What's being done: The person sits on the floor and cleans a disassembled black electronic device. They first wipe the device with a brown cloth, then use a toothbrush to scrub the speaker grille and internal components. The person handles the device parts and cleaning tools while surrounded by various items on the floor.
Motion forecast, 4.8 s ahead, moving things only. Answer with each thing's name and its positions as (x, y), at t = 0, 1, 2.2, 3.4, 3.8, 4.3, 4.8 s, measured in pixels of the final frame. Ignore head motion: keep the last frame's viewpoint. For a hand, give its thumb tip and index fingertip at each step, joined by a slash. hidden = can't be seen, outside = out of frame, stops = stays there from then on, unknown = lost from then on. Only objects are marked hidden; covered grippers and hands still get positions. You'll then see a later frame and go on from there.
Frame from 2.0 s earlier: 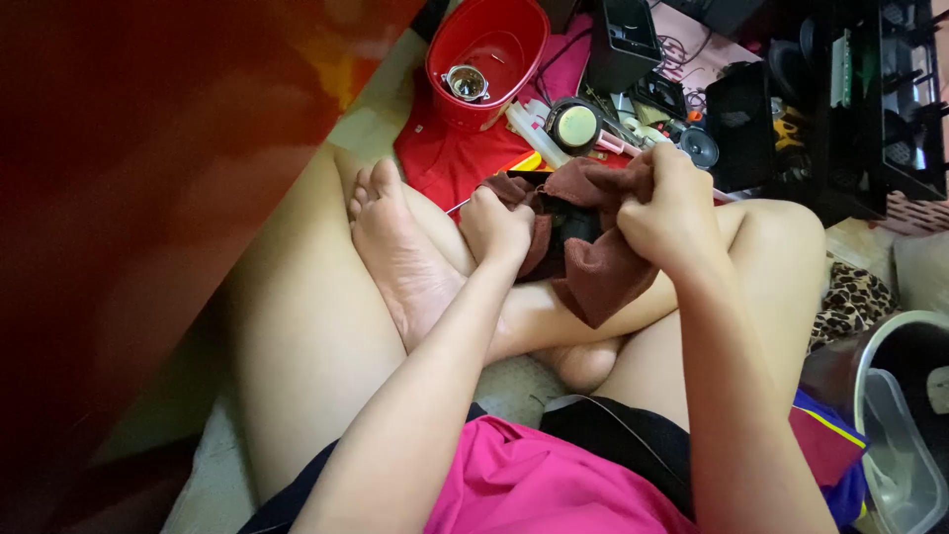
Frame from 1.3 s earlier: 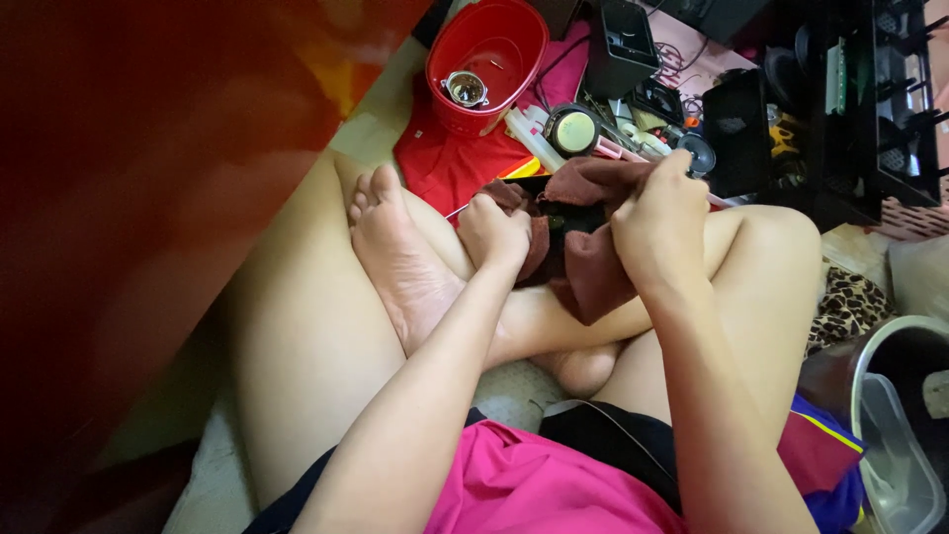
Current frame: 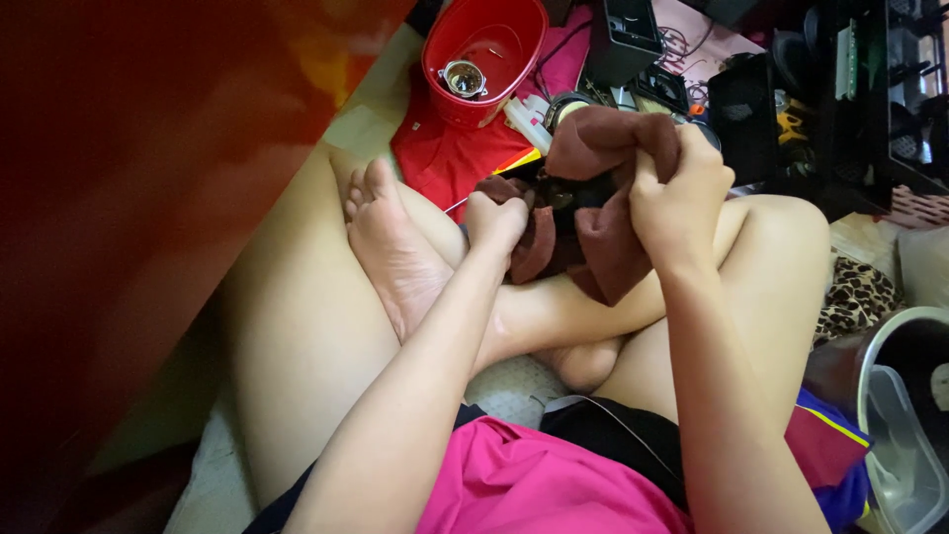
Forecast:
brown cloth: (605, 215) (613, 192) (680, 153) (594, 189) (568, 199) (616, 216) (729, 163)
black speaker housing box: (571, 197) (573, 204) (579, 155) hidden (622, 192) (577, 174) (605, 171)
left hand: (531, 190)/(521, 192) (519, 210)/(505, 205) (514, 204)/(514, 202) (530, 205)/(519, 202) (536, 210)/(520, 204) (531, 203)/(513, 199) (506, 199)/(527, 198)
right hand: (643, 145)/(652, 140) (609, 197)/(651, 176) (829, 89)/(813, 93) (629, 163)/(644, 150) (594, 201)/(612, 188) (663, 195)/(653, 179) (883, 146)/(863, 108)

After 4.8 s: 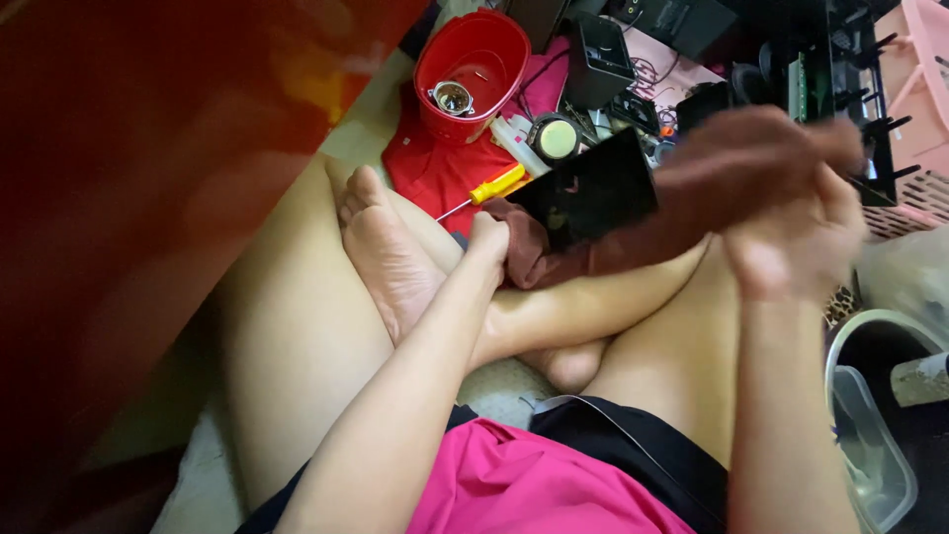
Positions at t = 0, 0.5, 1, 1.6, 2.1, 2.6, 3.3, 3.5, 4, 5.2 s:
brown cloth: (697, 185) (528, 129) (577, 154) (583, 158) (738, 261) (657, 310) (669, 322) (706, 291) (711, 342) (639, 336)
black speaker housing box: (586, 193) (541, 197) (566, 233) (504, 245) (539, 141) (592, 165) (555, 139) (572, 132) (623, 173) (636, 205)
left hand: (493, 217)/(513, 217) (525, 204)/(523, 212) (542, 218)/(538, 214) (500, 221)/(499, 221) (575, 229)/(572, 201) (599, 275)/(589, 228) (564, 210)/(556, 194) (550, 206)/(561, 196) (594, 243)/(616, 242) (542, 242)/(519, 242)
right hand: (824, 170)/(806, 136) (566, 139)/(520, 146) (596, 166)/(599, 191) (600, 182)/(602, 158) (942, 280)/(928, 252) (706, 299)/(701, 265) (709, 349)/(693, 330) (855, 271)/(845, 224) (913, 406)/(900, 391) (684, 179)/(673, 202)

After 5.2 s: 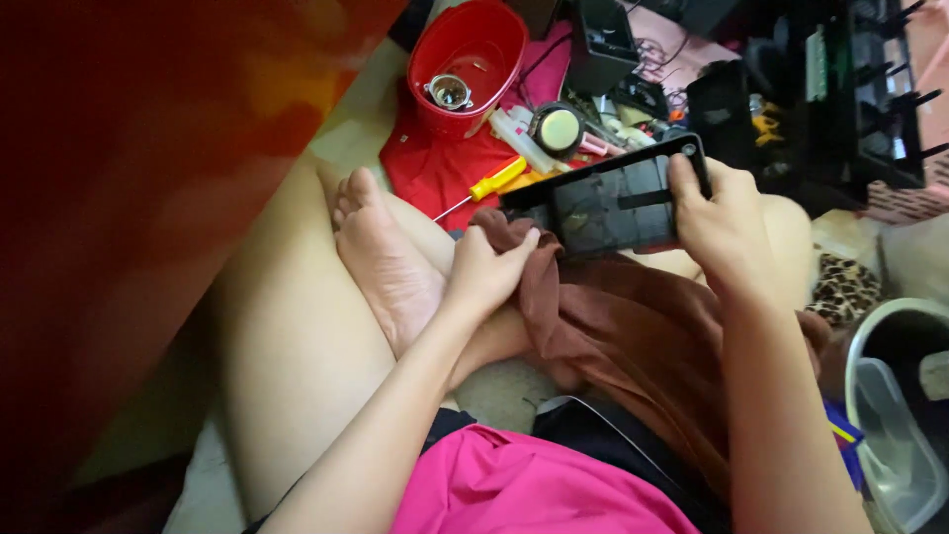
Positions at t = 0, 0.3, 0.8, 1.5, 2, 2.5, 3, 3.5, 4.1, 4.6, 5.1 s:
brown cloth: (638, 334) (621, 328) (600, 340) (600, 340) (600, 340) (600, 340) (600, 340) (600, 340) (600, 340) (592, 308) (620, 294)
black speaker housing box: (608, 203) (595, 152) (538, 199) (519, 222) (521, 211) (516, 215) (529, 208) stops
black speaker grille panel: (721, 116) (721, 116) (721, 116) (721, 116) (721, 116) (721, 116) (721, 116) (731, 123) (761, 31) hidden (913, 21)
left hand: (532, 238)/(510, 238) (534, 296)/(499, 314) (478, 296)/(453, 249) (469, 279)/(455, 281) (471, 279)/(457, 283) (471, 281)/(458, 284) (431, 202)/(417, 205) (442, 231)/(431, 235) (459, 270)/(438, 260) (513, 237)/(497, 230) (550, 232)/(533, 224)
right hand: (680, 163)/(670, 187) (664, 133)/(655, 166) (566, 171)/(559, 202) (540, 208)/(556, 225) (531, 218)/(543, 230) (522, 231)/(548, 245) (557, 211)/(565, 208) (699, 203)/(736, 180) (683, 128)/(682, 136) (558, 220)/(544, 223) (576, 202)/(562, 211)

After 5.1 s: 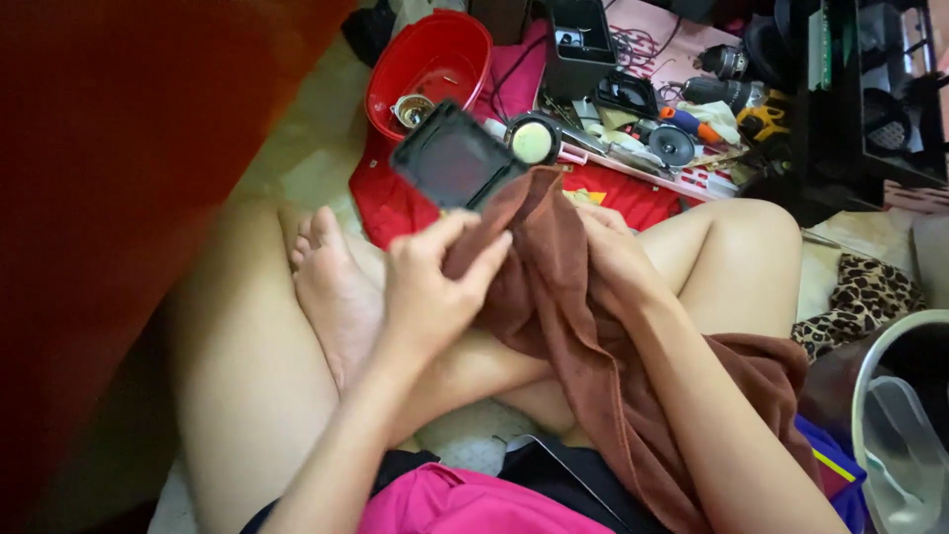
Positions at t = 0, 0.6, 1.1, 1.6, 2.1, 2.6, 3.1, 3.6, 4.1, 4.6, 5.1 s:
brown cloth: (578, 319) (566, 292) (559, 292) (518, 258) (595, 287) (606, 296) (619, 321) (646, 279) (683, 352) (612, 330) (610, 403)
black speaker grille panel: (463, 163) (415, 265) (439, 296) (446, 311) (442, 310) (442, 310) (484, 266) (488, 238) (593, 190) (539, 194) (430, 132)
left hand: (511, 247)/(493, 238) (403, 187)/(426, 203) (444, 212)/(470, 233) (449, 206)/(467, 230) (444, 211)/(462, 240) (453, 190)/(462, 252) (468, 202)/(472, 222) (411, 206)/(432, 215) (530, 211)/(514, 207) (492, 180)/(464, 168) (355, 156)/(361, 155)
right hand: (556, 204)/(541, 215) (575, 233)/(561, 242) (503, 296)/(538, 268) (470, 247)/(505, 256) (458, 325)/(486, 306) (484, 273)/(489, 251) (550, 206)/(570, 204) (717, 189)/(713, 189) (645, 171)/(599, 165) (642, 177)/(580, 181) (574, 230)/(535, 233)

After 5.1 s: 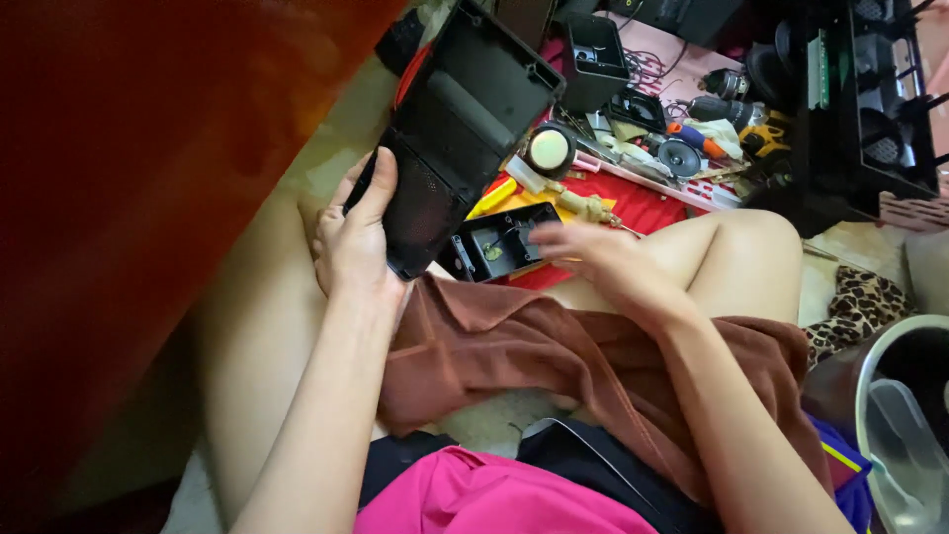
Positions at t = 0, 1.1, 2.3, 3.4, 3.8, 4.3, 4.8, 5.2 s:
black speaker grille panel: (452, 136) (459, 145) (651, 320) (617, 312) (625, 316) (604, 320) stops
white and teal toothbrush: hidden hidden hidden outside (647, 251) (615, 270) (623, 255) (631, 261)
left hand: (383, 156)/(382, 157) (379, 162)/(393, 155) (602, 280)/(604, 271) (586, 319)/(560, 258) (564, 388)/(541, 265) (534, 370)/(529, 276) (534, 363)/(530, 269) (536, 363)/(533, 271)
right hand: (580, 233)/(543, 236) (539, 271)/(534, 256) (934, 437)/(919, 413) outside (696, 170)/(696, 178) (653, 202)/(655, 208) (670, 193)/(672, 196) (671, 185)/(665, 192)

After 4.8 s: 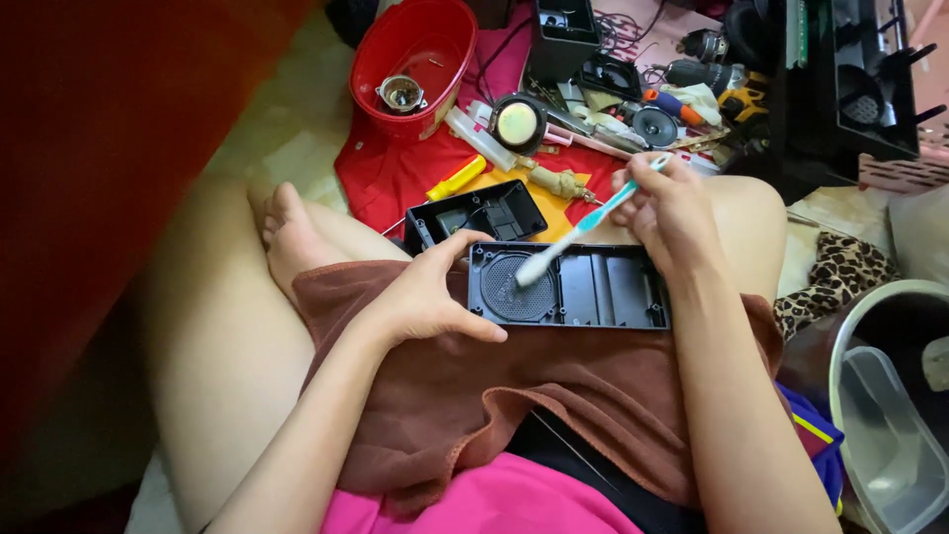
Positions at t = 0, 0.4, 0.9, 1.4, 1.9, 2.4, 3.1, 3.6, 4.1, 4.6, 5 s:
white and teal toothbrush: (590, 223) (598, 228) (585, 217) (581, 217) (579, 212) (563, 223) (574, 235) (570, 228) (572, 234) (587, 232) (584, 230)
right hand: (636, 156)/(639, 160) (638, 147)/(632, 155) (637, 147)/(630, 153) (635, 149)/(627, 154) (637, 152)/(629, 157) (614, 160)/(607, 165) (616, 163)/(607, 169) (619, 160)/(607, 166) (620, 160)/(604, 165) (629, 155)/(618, 163) (630, 153)/(619, 161)

